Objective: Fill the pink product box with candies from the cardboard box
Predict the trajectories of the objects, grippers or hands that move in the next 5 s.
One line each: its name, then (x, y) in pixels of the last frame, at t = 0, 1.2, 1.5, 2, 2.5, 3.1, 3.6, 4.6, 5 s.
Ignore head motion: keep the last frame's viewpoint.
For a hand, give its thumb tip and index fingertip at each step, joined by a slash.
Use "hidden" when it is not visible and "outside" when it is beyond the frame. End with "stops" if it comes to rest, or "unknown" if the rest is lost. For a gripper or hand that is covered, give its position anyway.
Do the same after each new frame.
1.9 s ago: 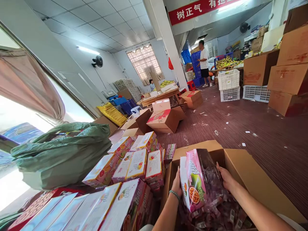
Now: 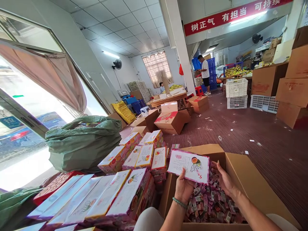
pink product box: (189, 167) (195, 170) (195, 168) (194, 167) (194, 166) (192, 172) stops
left hand: (185, 168)/(188, 161) (183, 166)/(188, 158) (183, 165)/(189, 156) (183, 163)/(186, 156) (192, 166)/(195, 161) (211, 180)/(212, 179) (202, 175)/(206, 177) (204, 178)/(204, 177) (206, 177)/(206, 172)

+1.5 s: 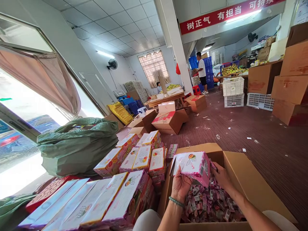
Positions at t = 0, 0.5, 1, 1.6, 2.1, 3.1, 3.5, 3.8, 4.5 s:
pink product box: (193, 168) (192, 167) (192, 167) (189, 173) (190, 172) (193, 172) (192, 172) (194, 170) (190, 175)
pink candy stick packet: hidden hidden hidden (209, 169) (208, 170) (207, 173) (208, 173) (211, 172) (206, 179)
left hand: (181, 165)/(187, 156) (180, 164)/(184, 156) (189, 166)/(193, 161) (209, 181)/(210, 179) (200, 175)/(204, 177) (202, 178)/(202, 177) (203, 177)/(204, 172) (194, 171)/(195, 172) (201, 174)/(201, 169)

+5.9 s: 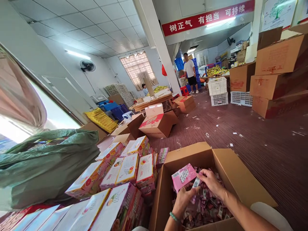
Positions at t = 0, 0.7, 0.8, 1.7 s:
pink product box: (184, 180) (195, 186) (195, 186) (184, 185)
pink candy stick packet: (195, 187) (191, 195) hidden hidden
left hand: (200, 188)/(199, 188) (198, 201)/(194, 200) (197, 200)/(193, 197) (198, 186)/(195, 190)
right hand: (196, 173)/(200, 178) (196, 199)/(197, 199) unknown

